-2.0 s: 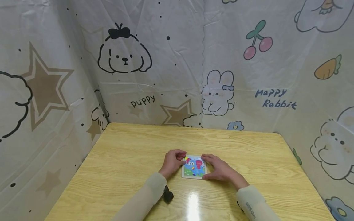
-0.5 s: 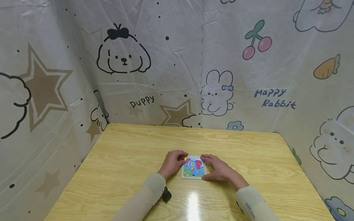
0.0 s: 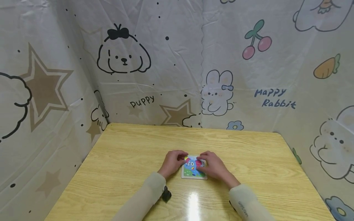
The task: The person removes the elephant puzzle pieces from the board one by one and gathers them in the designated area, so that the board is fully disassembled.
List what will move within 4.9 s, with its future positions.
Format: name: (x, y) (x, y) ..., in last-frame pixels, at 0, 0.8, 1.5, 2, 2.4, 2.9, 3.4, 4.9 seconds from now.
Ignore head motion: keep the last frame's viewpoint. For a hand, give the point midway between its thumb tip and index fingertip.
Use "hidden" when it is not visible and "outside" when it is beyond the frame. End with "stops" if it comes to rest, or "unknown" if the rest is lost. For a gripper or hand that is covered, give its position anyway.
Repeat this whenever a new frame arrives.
yellow and red puzzle piece: (188, 160) (188, 160) (188, 160) (188, 160) (188, 160) (187, 159) (186, 159) (178, 150)
left hand: (187, 156) (187, 156) (187, 156) (187, 156) (187, 156) (187, 156) (186, 156) (178, 148)

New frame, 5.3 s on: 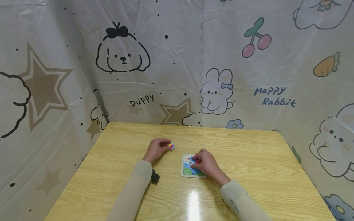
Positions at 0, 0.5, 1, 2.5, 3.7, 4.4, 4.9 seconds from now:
blue elephant trunk puzzle piece: (187, 165) (187, 165) (187, 165) (187, 165) (187, 163) (181, 159) (166, 151)
left hand: (171, 144) (170, 144) (170, 144) (185, 161) (187, 162) (179, 156) (165, 148)

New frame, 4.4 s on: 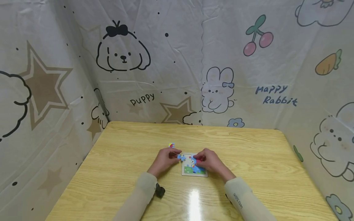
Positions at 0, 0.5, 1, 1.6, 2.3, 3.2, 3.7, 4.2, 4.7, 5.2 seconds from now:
blue elephant trunk puzzle piece: (181, 158) (167, 150) (160, 145) stops
left hand: (180, 155) (166, 147) (160, 143) (160, 142) (165, 146) (187, 166) stops

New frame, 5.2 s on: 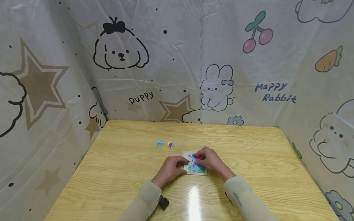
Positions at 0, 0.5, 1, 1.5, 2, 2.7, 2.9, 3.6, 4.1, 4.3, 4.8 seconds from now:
green grass puzzle piece: (188, 168) (188, 167) (188, 167) (188, 166) (184, 163) (167, 153) (158, 150) (149, 146) stops
left hand: (188, 165) (188, 164) (188, 164) (188, 164) (184, 161) (168, 151) (159, 148) (150, 143) (150, 142) (150, 142) (154, 140)

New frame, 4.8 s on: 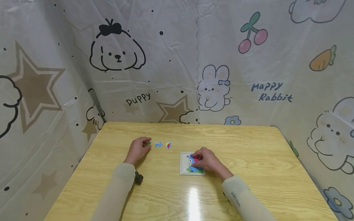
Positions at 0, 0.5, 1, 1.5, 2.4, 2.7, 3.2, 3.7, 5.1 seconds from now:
light blue sky puzzle piece: (190, 156) (190, 156) (190, 156) (190, 156) (192, 155) (191, 155) (190, 156) (188, 157) (170, 157)
left hand: (152, 142) (175, 149) (187, 154) (188, 154) (190, 155) (189, 155) (188, 155) (186, 156) (168, 155)

